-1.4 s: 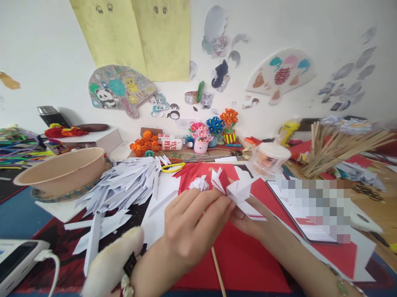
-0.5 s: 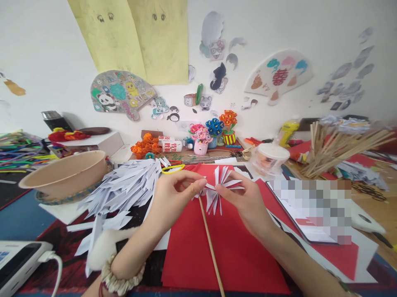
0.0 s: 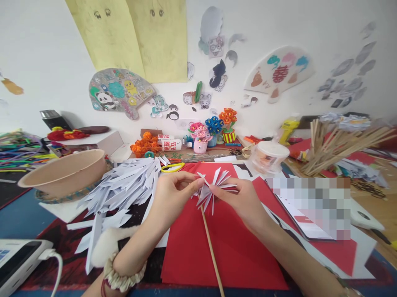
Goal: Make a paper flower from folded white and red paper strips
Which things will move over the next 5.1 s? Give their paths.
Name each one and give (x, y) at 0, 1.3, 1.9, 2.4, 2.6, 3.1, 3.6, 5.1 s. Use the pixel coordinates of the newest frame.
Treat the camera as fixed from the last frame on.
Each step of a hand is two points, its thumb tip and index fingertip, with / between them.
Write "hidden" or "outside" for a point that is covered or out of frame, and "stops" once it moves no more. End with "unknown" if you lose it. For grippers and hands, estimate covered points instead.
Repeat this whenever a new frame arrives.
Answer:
red and white folded paper petal bundle: (212, 188) (211, 190) (210, 191) (215, 194) (214, 193) (219, 198) stops
left hand: (206, 180)/(204, 184) (208, 180)/(203, 186) (207, 186)/(205, 193) (208, 184)/(207, 199) (211, 187)/(209, 198) (222, 199)/(208, 198) (221, 197)/(207, 197) (218, 190)/(202, 199)
right hand: (208, 187)/(208, 189) (208, 187)/(207, 193) (206, 190)/(205, 192) (212, 186)/(213, 199) (212, 186)/(213, 199) (215, 189)/(214, 202) (215, 189)/(214, 199) (216, 186)/(218, 204)

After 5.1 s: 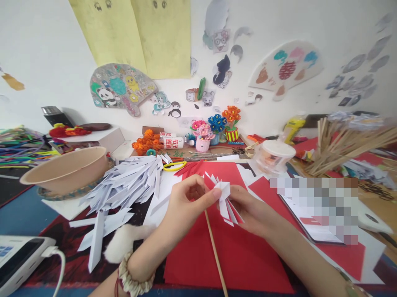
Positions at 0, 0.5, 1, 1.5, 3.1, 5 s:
red and white folded paper petal bundle: (224, 196) (234, 195) (234, 197) (226, 195) (220, 186) (225, 198)
left hand: (224, 191)/(206, 199) (216, 184)/(214, 200) (224, 207)/(228, 206) (219, 209)/(224, 207) (205, 186)/(208, 191) unknown

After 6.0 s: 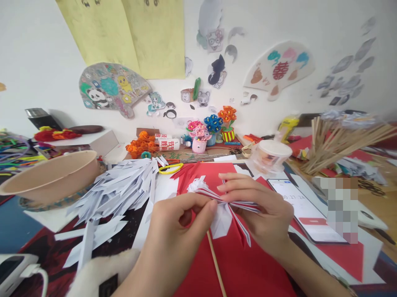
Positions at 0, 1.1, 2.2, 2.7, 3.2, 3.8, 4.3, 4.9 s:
left hand: (215, 203)/(216, 223) (222, 204)/(217, 211) (215, 201)/(211, 218) (221, 201)/(216, 219) (218, 210)/(218, 214) (209, 206)/(213, 217) (214, 201)/(212, 220) (206, 208)/(214, 215)
right hand: (229, 199)/(223, 201) (229, 201)/(222, 201) (227, 201)/(216, 197) (229, 209)/(224, 205) (232, 203)/(221, 201) (228, 194)/(213, 200) (233, 199)/(217, 205) (235, 199)/(215, 207)

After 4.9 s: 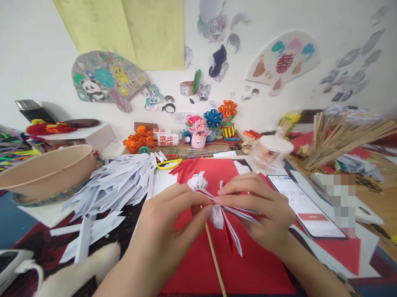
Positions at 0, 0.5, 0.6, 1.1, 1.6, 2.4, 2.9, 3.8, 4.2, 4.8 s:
red and white folded paper petal bundle: (221, 210) (219, 211) (219, 211) (218, 210) (220, 204) (252, 218) (222, 170) (193, 169) (195, 172) (198, 176)
left hand: (206, 205)/(214, 211) (209, 206)/(212, 217) (209, 208)/(211, 218) (213, 205)/(210, 216) (203, 197)/(205, 208) (245, 210)/(247, 211) (221, 185)/(217, 192) (184, 174)/(187, 176) (188, 176)/(190, 179) (197, 174)/(196, 193)
right hand: (236, 195)/(215, 204) (234, 197)/(213, 205) (233, 197)/(213, 205) (231, 197)/(212, 203) (223, 198)/(213, 199) (248, 220)/(229, 216) (223, 178)/(207, 174) (194, 183)/(194, 176) (194, 180)/(196, 181) (198, 181)/(201, 182)

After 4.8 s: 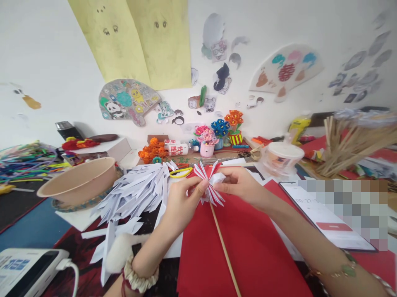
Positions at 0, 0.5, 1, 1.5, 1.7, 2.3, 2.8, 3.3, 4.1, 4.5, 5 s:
left hand: (209, 180)/(209, 198) (211, 184)/(211, 193) (213, 183)/(211, 200) (211, 182)/(209, 202) (213, 184)/(212, 202) (207, 181)/(209, 195) (212, 185)/(213, 195) (213, 185)/(214, 197) (206, 180)/(205, 193) (204, 183)/(203, 192) (192, 182)/(205, 172)
right hand: (211, 186)/(213, 188) (212, 185)/(208, 181) (214, 187)/(205, 182) (215, 184)/(212, 186) (215, 188)/(207, 183) (221, 176)/(218, 180) (218, 181)/(219, 191) (216, 185)/(223, 194) (213, 176)/(221, 174) (213, 179)/(213, 183) (210, 181)/(209, 183)

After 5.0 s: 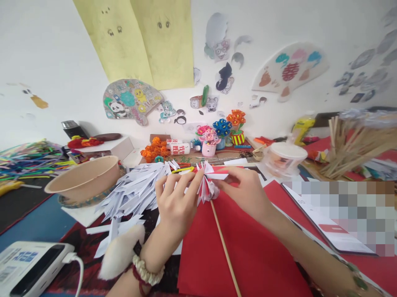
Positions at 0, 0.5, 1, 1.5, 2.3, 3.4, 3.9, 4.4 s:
red and white folded paper petal bundle: (207, 179) (206, 177) (209, 176) (233, 160) (234, 160) hidden hidden hidden
paper rose on a wooden stick: (218, 227) (218, 227) (218, 227) (218, 227) (218, 212) (260, 176) (270, 181) (245, 167)
left hand: (193, 181)/(206, 171) (199, 184)/(209, 176) (204, 187)/(211, 183) (198, 182)/(198, 184) (214, 191)/(201, 165) (254, 190)/(237, 201) (240, 180)/(241, 219) (225, 161)/(222, 202)
right hand: (211, 180)/(210, 182) (209, 181)/(203, 177) (212, 177)/(209, 180) (234, 158)/(233, 159) (235, 160)/(233, 162) (242, 179)/(235, 193) (238, 183)/(232, 191) (225, 186)/(223, 207)

